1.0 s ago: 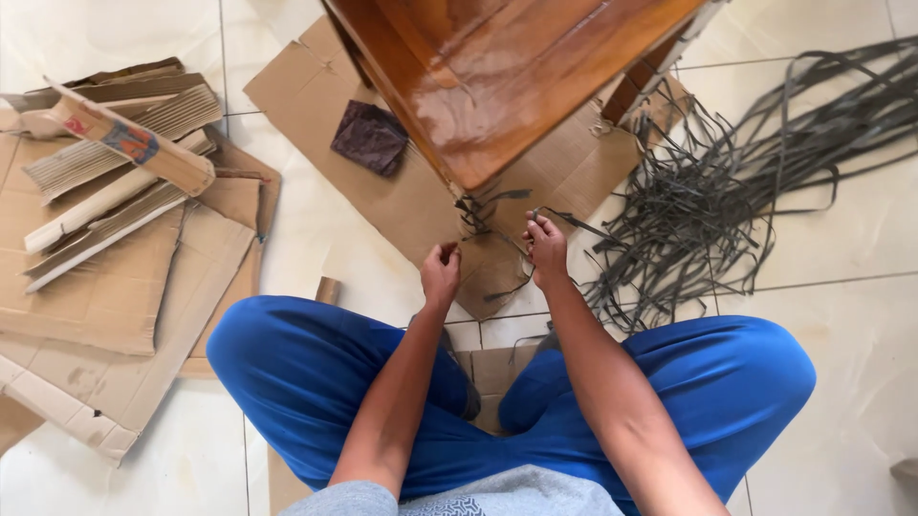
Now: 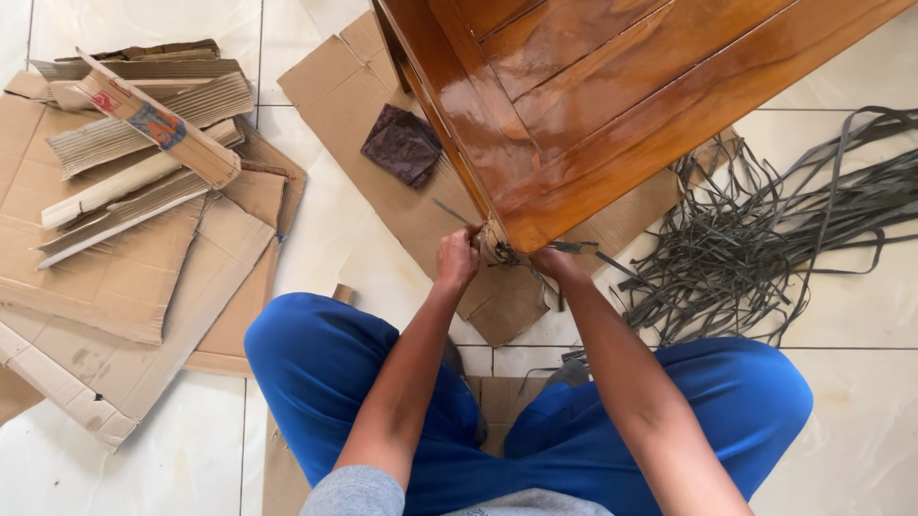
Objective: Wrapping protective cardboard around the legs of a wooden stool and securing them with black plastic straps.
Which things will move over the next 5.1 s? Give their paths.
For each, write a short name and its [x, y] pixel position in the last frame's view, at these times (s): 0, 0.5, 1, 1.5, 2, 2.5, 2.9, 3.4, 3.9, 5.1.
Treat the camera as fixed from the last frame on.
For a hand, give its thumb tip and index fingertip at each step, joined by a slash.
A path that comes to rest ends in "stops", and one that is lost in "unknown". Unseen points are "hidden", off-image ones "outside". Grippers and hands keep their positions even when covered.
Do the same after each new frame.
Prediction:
short black plastic strap: [519, 261] [504, 253] [490, 269] [492, 270] [490, 264] [493, 263] [492, 260] [497, 260] [491, 264] [494, 257]
left hand: [479, 239]/[485, 228] [476, 263]/[473, 265] [485, 271]/[483, 271] [488, 274]/[486, 272] [494, 277]/[491, 273] [488, 273]/[487, 271] [481, 256]/[488, 267] [488, 260]/[490, 260] [487, 277]/[486, 266] [468, 259]/[468, 259]
right hand: [530, 247]/[528, 243] [517, 268]/[520, 266] [492, 295]/[492, 297] [492, 296]/[489, 299] [488, 270]/[492, 265] [501, 271]/[490, 265] [496, 269]/[493, 266] [495, 269]/[499, 263] [498, 274]/[489, 268] [515, 263]/[517, 259]

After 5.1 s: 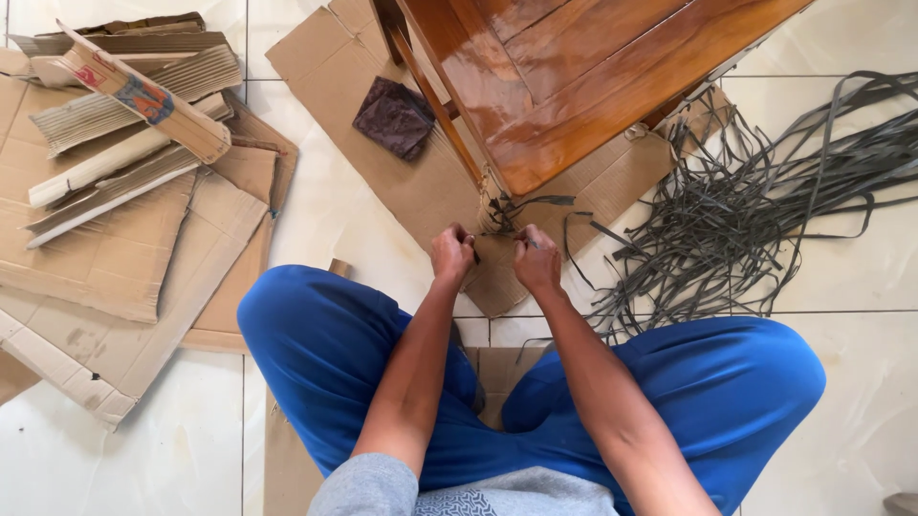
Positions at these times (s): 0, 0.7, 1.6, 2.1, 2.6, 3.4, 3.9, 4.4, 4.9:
left hand: [471, 239]/[470, 239] [485, 259]/[490, 253] [487, 233]/[487, 238] [489, 237]/[490, 241] [486, 249]/[489, 238] [477, 237]/[478, 233] [479, 239]/[478, 232] [452, 200]/[451, 192] [422, 55]/[409, 32]
right hand: [518, 243]/[520, 239] [499, 251]/[490, 243] [494, 247]/[494, 246] [495, 243]/[496, 238] [494, 250]/[491, 241] [509, 250]/[509, 250] [511, 246]/[509, 249] [551, 215]/[543, 223] [680, 129]/[713, 87]

